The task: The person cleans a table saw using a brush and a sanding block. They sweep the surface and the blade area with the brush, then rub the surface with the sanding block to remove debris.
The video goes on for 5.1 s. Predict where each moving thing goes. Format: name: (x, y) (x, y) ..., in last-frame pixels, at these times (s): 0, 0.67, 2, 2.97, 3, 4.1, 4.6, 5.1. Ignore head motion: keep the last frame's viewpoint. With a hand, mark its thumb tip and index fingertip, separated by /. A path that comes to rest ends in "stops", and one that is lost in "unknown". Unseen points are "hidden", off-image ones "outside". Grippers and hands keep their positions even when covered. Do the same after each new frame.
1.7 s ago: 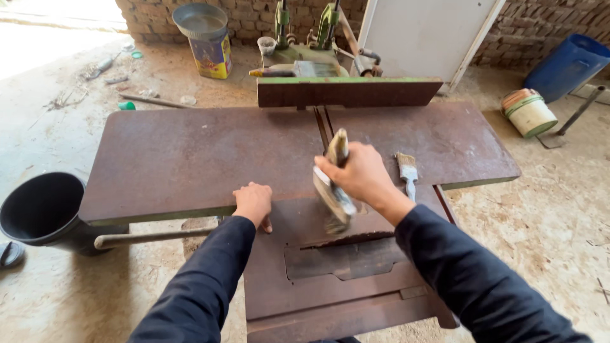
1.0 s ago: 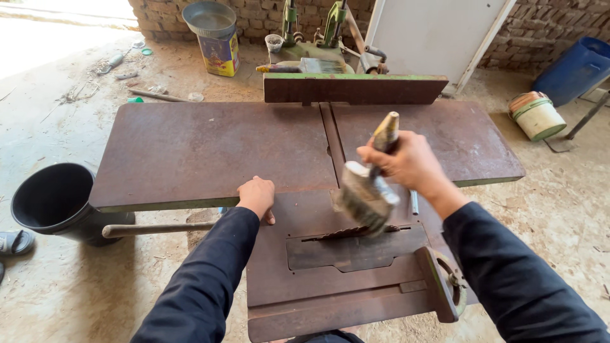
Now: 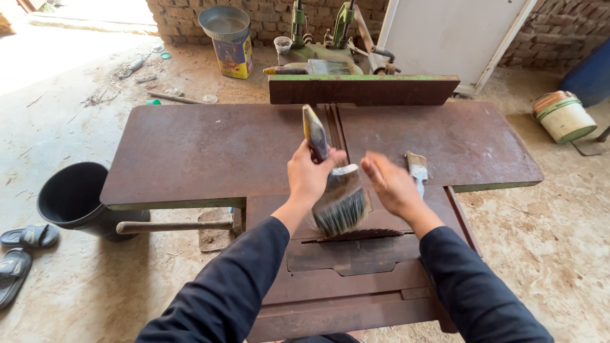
wide paintbrush with a whitish ferrule and yellow-tipped handle: (332, 176) (285, 159) (271, 154) (333, 148) (337, 152) (253, 156) (281, 145) (314, 132)
left hand: (345, 157)/(329, 152) (278, 147)/(273, 145) (262, 146)/(259, 145) (328, 137)/(319, 134) (331, 141)/(322, 137) (252, 145)/(244, 143) (270, 165)/(274, 142) (200, 190)/(191, 155)
right hand: (365, 163)/(368, 152) (351, 215)/(351, 206) (344, 209)/(355, 198) (345, 212)/(363, 191) (345, 212)/(363, 192) (346, 209)/(364, 178) (278, 158)/(286, 148) (301, 142)/(319, 143)

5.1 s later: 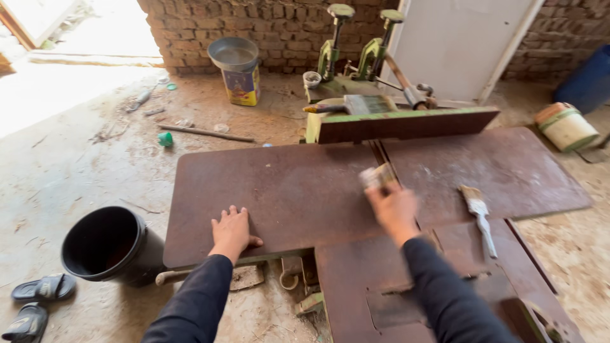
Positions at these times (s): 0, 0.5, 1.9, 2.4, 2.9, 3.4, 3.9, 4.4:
wide paintbrush with a whitish ferrule and yellow-tipped handle: (377, 178) (381, 162) (337, 204) (353, 174) (311, 168) (337, 162) (337, 168) (308, 173)
left hand: (259, 244)/(244, 208) (253, 237)/(248, 227) (244, 187)/(244, 184) (242, 182)/(244, 186) (243, 188)/(242, 185) (242, 194)/(242, 186) (244, 182)/(245, 183) (247, 187)/(248, 184)
right hand: (367, 190)/(381, 188) (367, 172)/(384, 173) (347, 226)/(359, 219) (357, 192)/(366, 191) (322, 190)/(331, 186) (344, 184)/(352, 188) (326, 189)/(335, 190) (305, 195)/(315, 193)

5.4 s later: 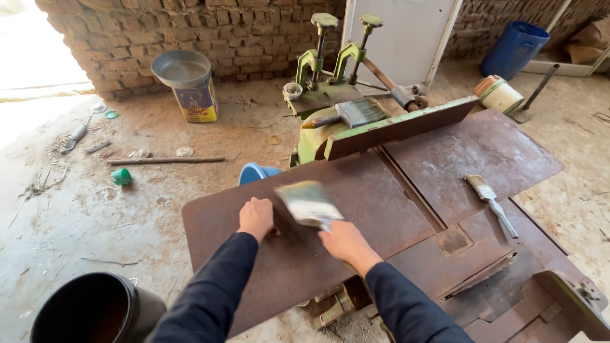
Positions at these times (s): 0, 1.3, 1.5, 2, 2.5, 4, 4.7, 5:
wide paintbrush with a whitish ferrule and yellow-tipped handle: (314, 211) (329, 252) (383, 258) (288, 258) (261, 259) (375, 176) (305, 167) (212, 201)
left hand: (270, 215)/(267, 208) (332, 247)/(329, 245) (379, 249)/(375, 247) (290, 251)/(283, 257) (261, 265)/(246, 267) (236, 267)/(224, 239) (233, 276)/(218, 234) (234, 272)/(223, 235)
right hand: (324, 233)/(331, 237) (395, 264)/(408, 244) (388, 263)/(409, 229) (392, 264)/(412, 231) (394, 263)/(410, 240) (366, 185)/(378, 178) (291, 172)/(299, 160) (207, 205)/(207, 185)

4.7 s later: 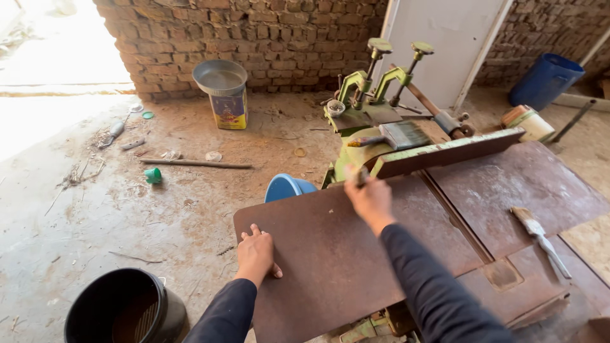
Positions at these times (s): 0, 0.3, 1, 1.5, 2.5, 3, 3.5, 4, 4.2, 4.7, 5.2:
wide paintbrush with a whitish ferrule and yellow-tipped handle: (359, 177) (270, 202) (253, 221) (293, 229) (330, 229) (382, 237) (442, 274) (497, 202) (493, 190) (445, 204) (385, 204)
left hand: (274, 279)/(261, 235) (274, 276)/(264, 238) (267, 282)/(222, 241) (268, 295)/(228, 250) (267, 302)/(226, 249) (286, 284)/(273, 231) (337, 263)/(328, 213) (361, 248)/(333, 205) (356, 252)/(330, 208) (351, 244)/(329, 211) (346, 244)/(328, 217)
right hand: (346, 181)/(353, 170) (267, 205)/(266, 185) (248, 216)/(247, 201) (288, 247)/(283, 231) (326, 247)/(321, 232) (380, 257)/(373, 246) (442, 269)/(437, 243) (520, 200)/(511, 200) (504, 188)/(513, 188) (469, 200)/(464, 191) (400, 200)/(401, 189)

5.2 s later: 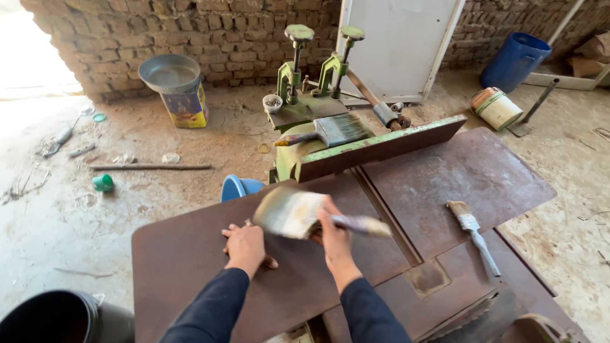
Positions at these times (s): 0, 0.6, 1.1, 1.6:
wide paintbrush with a whitish ferrule and yellow-tipped handle: (307, 215) (352, 217) (315, 221) (331, 239)
right hand: (321, 211)/(326, 196) (359, 220)/(372, 211) (333, 221)/(334, 211) (347, 234)/(352, 224)

